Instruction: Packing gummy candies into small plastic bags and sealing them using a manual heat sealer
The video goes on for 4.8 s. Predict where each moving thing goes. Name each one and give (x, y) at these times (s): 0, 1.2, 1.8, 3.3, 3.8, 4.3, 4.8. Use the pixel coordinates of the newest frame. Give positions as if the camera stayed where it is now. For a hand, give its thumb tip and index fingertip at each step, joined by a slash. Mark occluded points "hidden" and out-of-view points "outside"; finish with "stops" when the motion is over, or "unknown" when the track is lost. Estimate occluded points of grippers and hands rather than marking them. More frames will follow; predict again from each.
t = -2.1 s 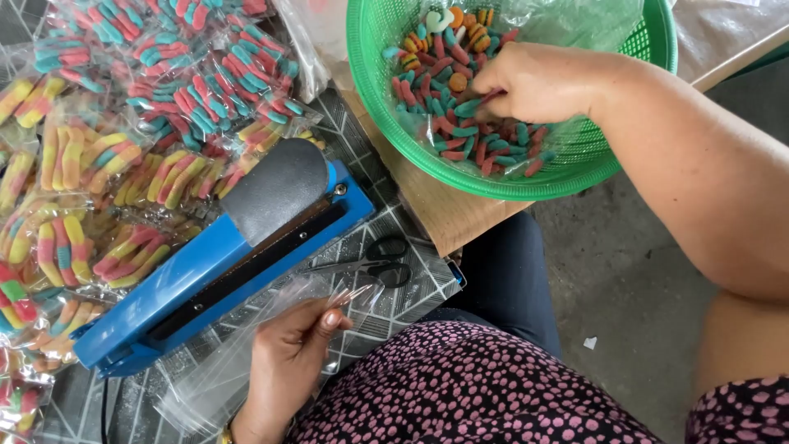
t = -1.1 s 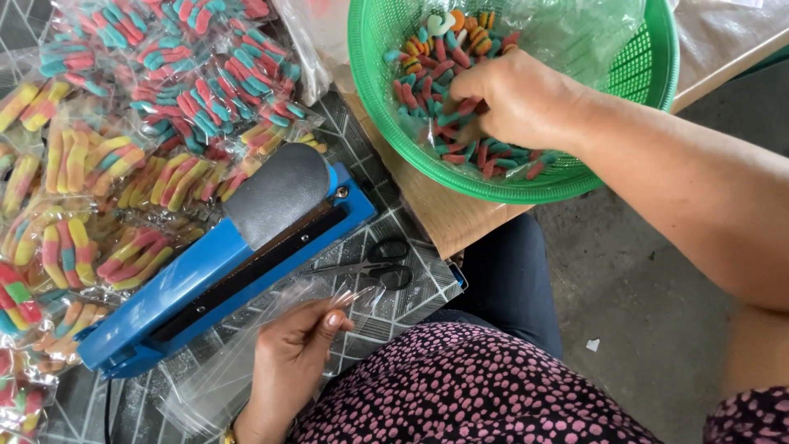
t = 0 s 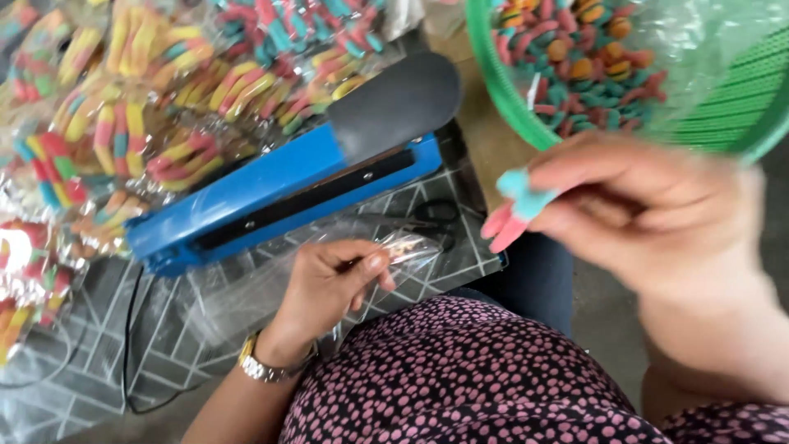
clear narrow plastic bag: (401, 254) (386, 265) (383, 263) (379, 272) (367, 292) (373, 288) (375, 295)
bunch of pink and blue gummy worms: (515, 207) (418, 244) (423, 233) (425, 245) (420, 256) (413, 255) (410, 253)
left hand: (383, 257)/(395, 262) (381, 267)/(402, 270) (384, 262)/(396, 274) (379, 260)/(398, 244) (377, 266)/(395, 241) (395, 278)/(399, 237) (410, 281)/(406, 259)
right hand: (521, 214)/(530, 178) (433, 251)/(430, 230) (441, 220)/(418, 209) (426, 223)/(426, 219) (417, 241)/(417, 234) (410, 247)/(409, 231) (409, 251)/(415, 230)

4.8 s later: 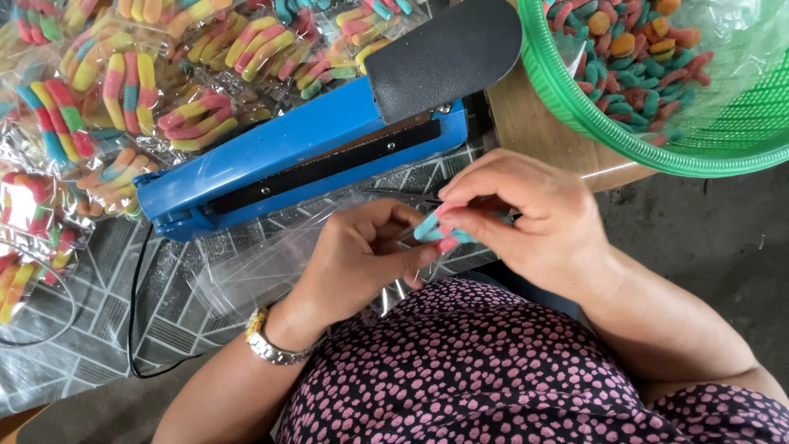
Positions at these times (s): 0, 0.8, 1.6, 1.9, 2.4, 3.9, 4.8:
clear narrow plastic bag: (398, 271) (410, 248) (409, 239) (407, 235) (409, 233) (409, 246) (500, 219)
bunch of pink and blue gummy worms: (441, 228) (431, 216) (421, 222) (417, 223) (413, 222) (407, 242) (449, 232)
left hand: (436, 258)/(432, 236) (440, 243)/(440, 212) (438, 245)/(415, 161) (436, 242)/(414, 162) (428, 236)/(411, 166) (428, 246)/(408, 174) (417, 239)/(419, 212)
right hand: (439, 226)/(448, 203) (451, 219)/(448, 182) (424, 212)/(409, 191) (439, 193)/(409, 179) (434, 232)/(420, 202) (427, 232)/(422, 242) (486, 244)/(493, 262)

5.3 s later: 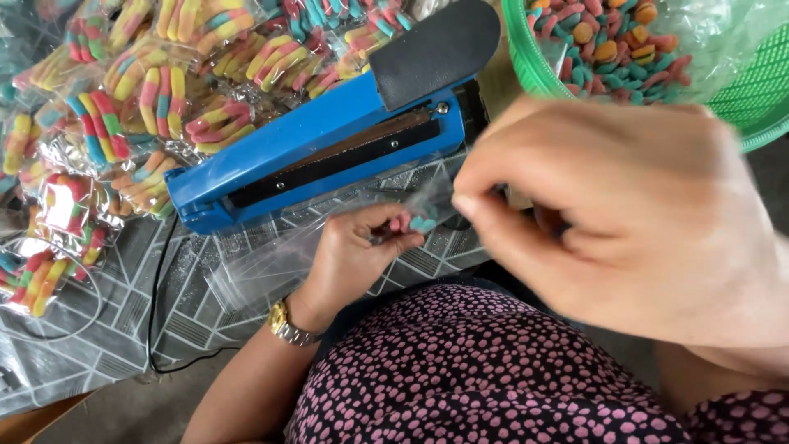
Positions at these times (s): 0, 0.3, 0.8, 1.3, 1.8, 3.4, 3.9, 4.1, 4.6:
clear narrow plastic bag: (435, 197) (471, 134) (487, 132) (480, 161) (441, 175) (317, 163) stops
bunch of pink and blue gummy worms: (414, 223) (424, 226) (443, 219) (427, 223) (421, 228) (327, 186) stops
blue heat sealer lever with black handle: (339, 115) (339, 115) (339, 115) (339, 115) (339, 115) (329, 132) (332, 135) (334, 137) (332, 142)
left hand: (420, 243)/(417, 217) (439, 255)/(426, 227) (441, 258)/(434, 192) (434, 245)/(426, 229) (432, 249)/(419, 237) (337, 195)/(358, 203) (337, 195)/(357, 199) (339, 195)/(357, 205) (338, 199)/(363, 210)
right hand: (498, 199)/(540, 144) (438, 239)/(434, 198) (457, 201)/(456, 192) (440, 220)/(444, 209) (436, 200)/(431, 170) (321, 63)/(343, 34) (340, 75)/(334, 14) (335, 83)/(350, 47) (343, 86)/(329, 48)

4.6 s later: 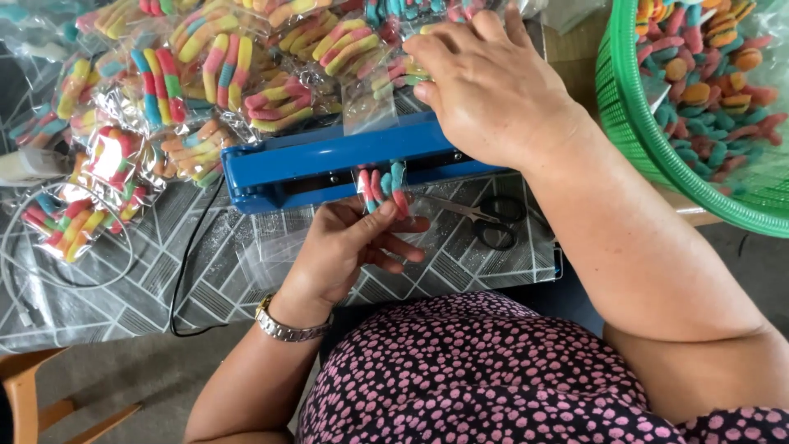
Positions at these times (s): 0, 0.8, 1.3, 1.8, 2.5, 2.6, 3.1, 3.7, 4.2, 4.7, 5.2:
blue heat sealer lever with black handle: (394, 143) (390, 146) (390, 144) (389, 144) (390, 145) (388, 144) (393, 149) (405, 133) (429, 121) stops
left hand: (393, 204)/(412, 218) (396, 219)/(412, 211) (395, 215)/(415, 211) (395, 214)/(414, 208) (396, 214)/(420, 212) (396, 214)/(420, 209) (398, 214)/(419, 213) (388, 213)/(412, 205) (388, 214)/(409, 208) (386, 213)/(406, 215) (386, 223)/(399, 216)
right hand: (418, 87)/(410, 43) (422, 91)/(414, 46) (420, 90)/(410, 46) (419, 90)/(410, 45) (418, 85)/(414, 49) (418, 85)/(416, 46) (422, 87)/(416, 49) (422, 75)/(427, 55) (459, 162)/(462, 140) (431, 188)/(400, 148) (386, 205)/(345, 161)

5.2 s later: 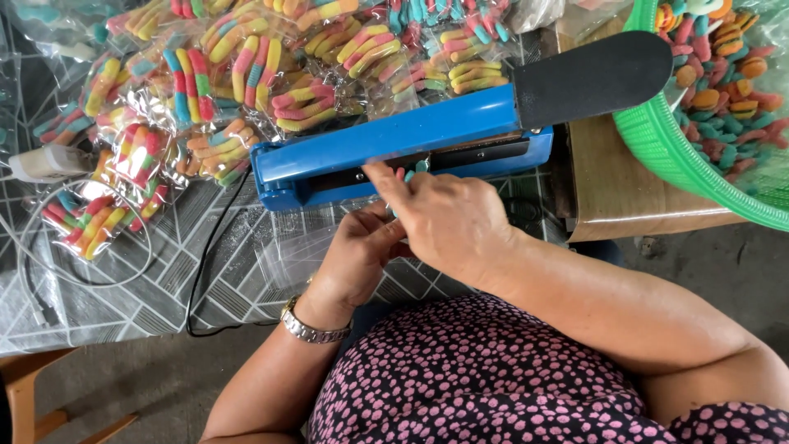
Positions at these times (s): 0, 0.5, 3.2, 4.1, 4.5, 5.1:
clear narrow plastic bag: (402, 164) (403, 161) (410, 174) stops
bunch of pink and blue gummy worms: (403, 181) (405, 187) (415, 208) (417, 213) stops
blue heat sealer lever with black handle: (464, 118) (464, 118) (429, 136) (421, 141) stops
left hand: (408, 222)/(419, 215) (409, 210)/(424, 208) (420, 223)/(427, 218) (417, 213)/(427, 205) (423, 213)/(431, 184) (423, 211)/(430, 184)
right hand: (407, 205)/(369, 161) (479, 182)/(449, 145) (465, 68)/(470, 34) (463, 78)/(460, 45) stops

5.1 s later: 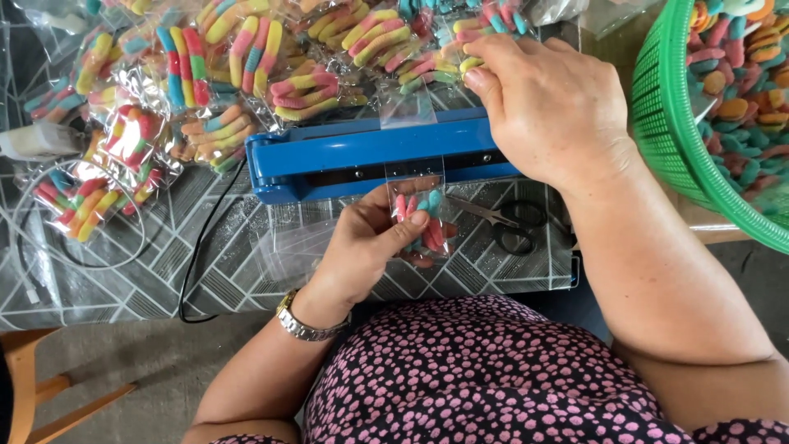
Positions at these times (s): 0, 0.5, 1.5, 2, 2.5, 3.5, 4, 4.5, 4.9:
clear narrow plastic bag: (415, 179) (416, 177) (416, 177) (416, 178) (416, 178) (412, 184) (418, 181) (412, 178) (449, 193)
bunch of pink and blue gummy worms: (419, 218) (419, 218) (420, 217) (421, 218) (421, 221) (420, 216) (422, 215) (414, 206) (444, 253)
blue heat sealer lever with black handle: (425, 141) (424, 141) (426, 138) (438, 133) (470, 120) stops
left hand: (424, 216)/(433, 186) (423, 214)/(432, 187) (424, 215)/(433, 192) (423, 215)/(435, 186) (424, 215)/(437, 176) (423, 216)/(432, 191) (422, 211)/(433, 195) (420, 193)/(421, 186) (454, 256)/(440, 172)
right hand: (474, 73)/(474, 41) (473, 76)/(474, 40) (474, 75)/(477, 38) (483, 56)/(492, 33) (577, 218)/(561, 227) (432, 193)/(405, 151) (488, 189)/(447, 143) (494, 194)/(506, 194) (471, 205)/(460, 195)

